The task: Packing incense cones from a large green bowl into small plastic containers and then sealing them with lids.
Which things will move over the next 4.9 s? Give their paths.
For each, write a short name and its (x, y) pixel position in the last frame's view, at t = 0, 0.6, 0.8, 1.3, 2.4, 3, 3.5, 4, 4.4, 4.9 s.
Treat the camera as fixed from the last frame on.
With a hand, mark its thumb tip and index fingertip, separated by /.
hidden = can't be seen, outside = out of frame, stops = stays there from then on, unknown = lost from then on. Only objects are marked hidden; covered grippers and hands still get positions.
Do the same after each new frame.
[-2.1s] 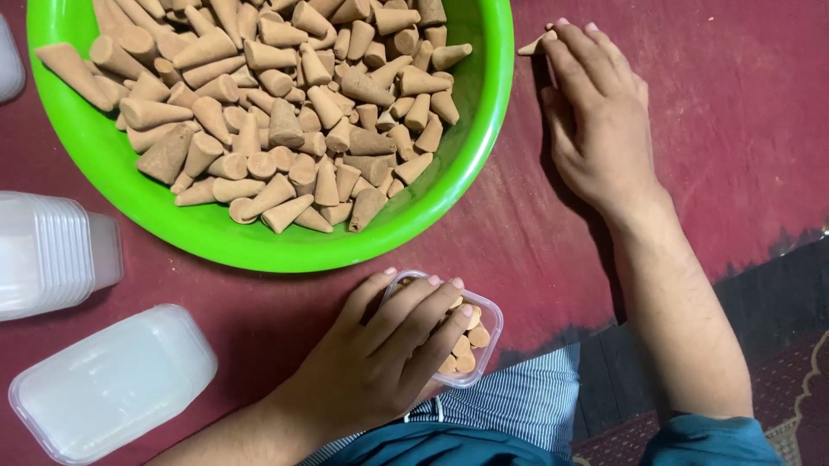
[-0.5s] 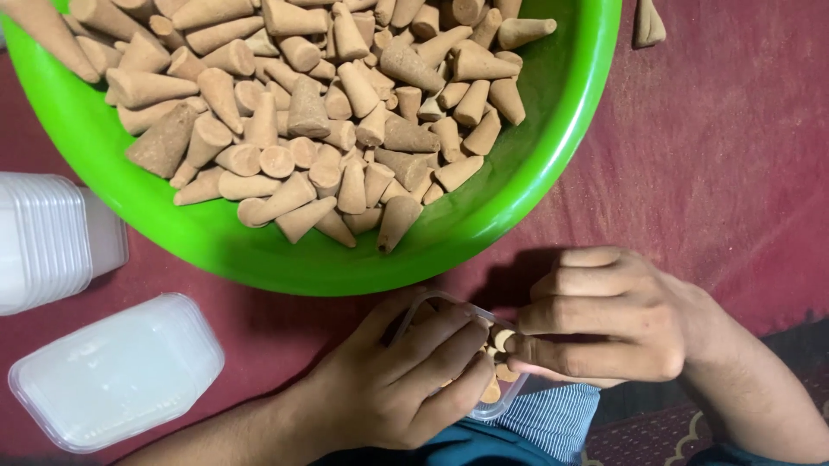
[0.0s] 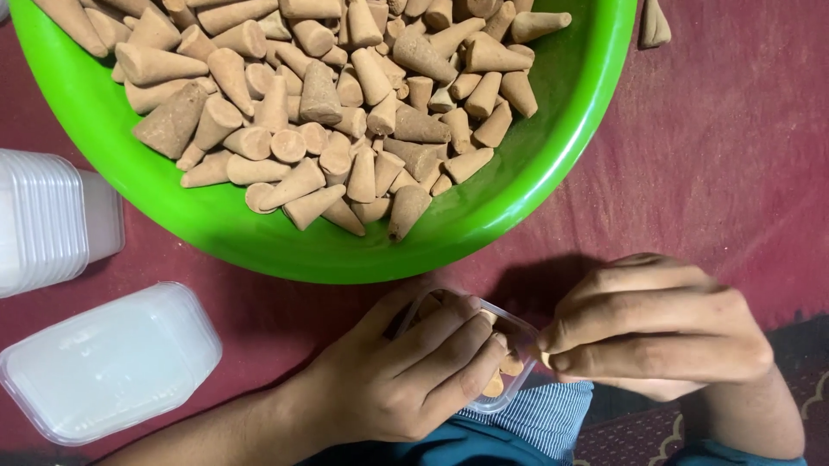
small clear plastic container of cones: (473, 349) (471, 349) (469, 350) (468, 352) (455, 355) (459, 351) (466, 348) (468, 344) (474, 342) (482, 349)
tan incense cone: (547, 355) (533, 345) (515, 336) (506, 330) hidden hidden hidden hidden hidden hidden
tan incense cone: (654, 25) (654, 25) (654, 25) (654, 25) (654, 25) (654, 25) (654, 25) (654, 25) (654, 25) (655, 6)
left hand: (516, 385)/(494, 343) (497, 374)/(494, 334) (500, 370)/(491, 339) (485, 378)/(479, 357) (416, 340)/(452, 269) (421, 339)/(449, 259) (445, 385)/(441, 329) (412, 363)/(433, 334) (412, 377)/(436, 345) (406, 380)/(435, 349)
right hand: (562, 369)/(554, 361) (555, 370)/(553, 360) (535, 361)/(526, 351) (520, 355)/(534, 335) (495, 367)/(474, 301) (458, 332)/(469, 291) (509, 311)/(520, 275) (500, 319)/(505, 304) (584, 260)/(588, 221) (639, 37)/(670, 16)

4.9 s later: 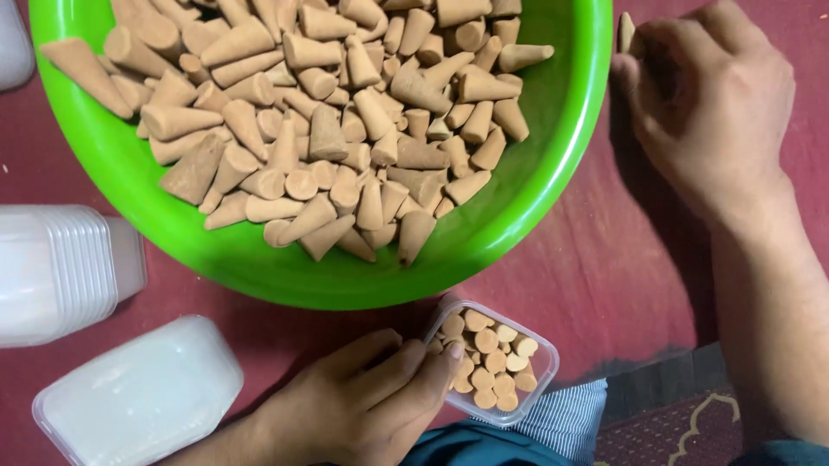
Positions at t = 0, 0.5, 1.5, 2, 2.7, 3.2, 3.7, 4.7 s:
small clear plastic container of cones: (491, 362) (471, 370) (453, 393) (461, 395) (473, 374) (476, 382) (477, 379) (497, 379)
tan incense cone: (628, 35) (452, 341) hidden hidden hidden hidden hidden hidden
left hand: (421, 397)/(446, 365) (443, 388)/(437, 370) (417, 401)/(421, 382) (454, 411)/(430, 347) (456, 408)/(458, 295) (444, 399)/(462, 304) (449, 402)/(461, 313) (471, 381)/(479, 344)
right hand: (617, 59)/(644, 39) (487, 387)/(490, 358) (450, 385)/(459, 362) (549, 371)/(548, 360) (552, 337)/(475, 303) (535, 336)/(480, 325) (531, 327)/(478, 318) (564, 364)/(544, 349)

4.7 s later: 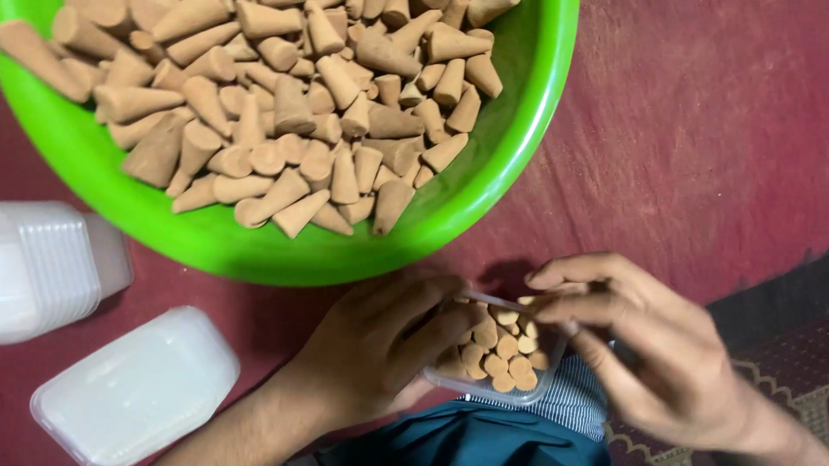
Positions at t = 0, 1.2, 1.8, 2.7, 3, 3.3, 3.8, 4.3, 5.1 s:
small clear plastic container of cones: (497, 347) (476, 359) (479, 361) (480, 355) (482, 356) (477, 360) (470, 358) (467, 362) (482, 369)
left hand: (472, 351)/(478, 313) (468, 372)/(462, 316) (477, 386)/(469, 320) (436, 360)/(459, 332) (436, 360)/(451, 344) (466, 367)/(452, 328) (466, 374)/(446, 335) (475, 400)/(443, 321) (468, 419)/(435, 330)
right hand: (565, 327)/(545, 312) (511, 334)/(490, 318) (511, 353)/(505, 327) (504, 370)/(495, 342) (538, 367)/(509, 336) (506, 368)/(502, 341) (487, 371)/(469, 342) (483, 349)/(454, 318) (475, 356)/(475, 274)

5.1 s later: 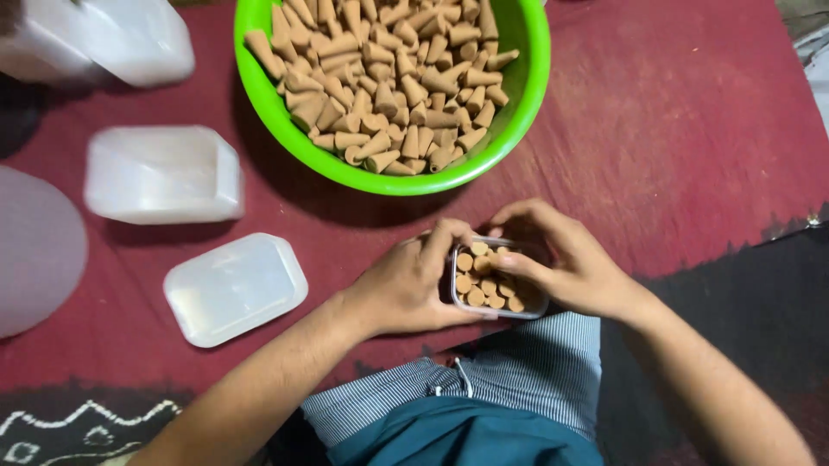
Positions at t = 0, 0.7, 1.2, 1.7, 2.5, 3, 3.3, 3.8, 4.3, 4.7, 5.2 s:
small clear plastic container of cones: (499, 277) (698, 392) outside outside outside (628, 413) (641, 450) outside outside outside outside
left hand: (488, 316)/(469, 238) (658, 423)/(680, 325) outside/(730, 424) outside outside/(600, 447) (564, 413)/(535, 375) outside/(554, 420) outside outside outside outside
right hand: (493, 268)/(493, 218) (694, 414)/(740, 341) outside outside outside/(704, 376) (614, 443)/(698, 361) (632, 435)/(748, 442) outside outside outside outside

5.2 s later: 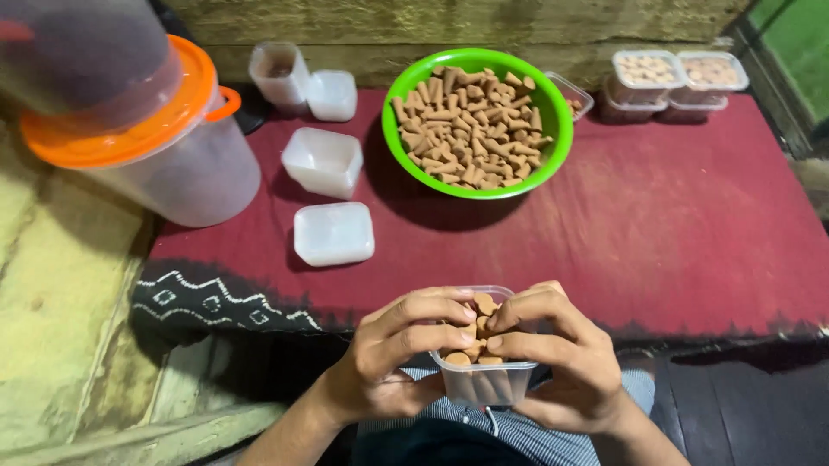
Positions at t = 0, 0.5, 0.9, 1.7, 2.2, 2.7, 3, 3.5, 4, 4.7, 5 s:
small clear plastic container of cones: (484, 344) (525, 340) (561, 331) (518, 318) (512, 318) (501, 325) (501, 339) (511, 330) (502, 314) (505, 308) (513, 265)
left hand: (471, 377)/(470, 341) (512, 364)/(525, 337) (557, 360)/(557, 316) (465, 322)/(495, 290) (503, 317)/(489, 271) (494, 292)/(503, 282) (496, 300)/(507, 296) (513, 327)/(492, 276) (496, 320)/(476, 271) (458, 257)/(505, 283) (494, 269)/(479, 231)
right hand: (501, 388)/(496, 345) (507, 376)/(522, 353) (552, 377)/(564, 354) (527, 318)/(519, 275) (519, 321)/(525, 282) (513, 314)/(506, 292) (511, 318)/(507, 308) (534, 308)/(521, 302) (506, 320)/(520, 276) (515, 340)/(529, 265) (552, 269)/(528, 253)

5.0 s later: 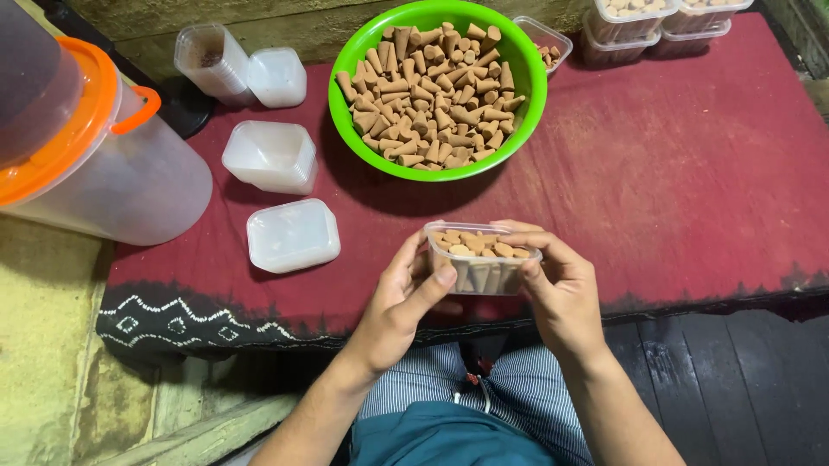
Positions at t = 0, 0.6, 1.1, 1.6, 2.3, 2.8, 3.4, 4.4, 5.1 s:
small clear plastic container of cones: (481, 256) (448, 230) (445, 236) (445, 235) (443, 235) (447, 231) (448, 237) stops
clear plastic lid: (293, 234) (293, 234) (293, 234) (290, 234) (371, 241) (447, 229) (448, 235) stops
left hand: (454, 267)/(443, 219) (424, 263)/(412, 206) (367, 271)/(353, 233) (310, 261)/(293, 201) (376, 273)/(358, 187) (444, 268)/(417, 207) (421, 230)/(421, 206) (420, 238)/(418, 206) (412, 231)/(420, 203)
right hand: (521, 259)/(499, 238) (468, 263)/(471, 220) (464, 273)/(483, 198) (468, 273)/(481, 205) (461, 273)/(473, 206) (465, 285)/(473, 227) (466, 266)/(470, 231) (464, 283)/(475, 252) (458, 270)/(459, 238)

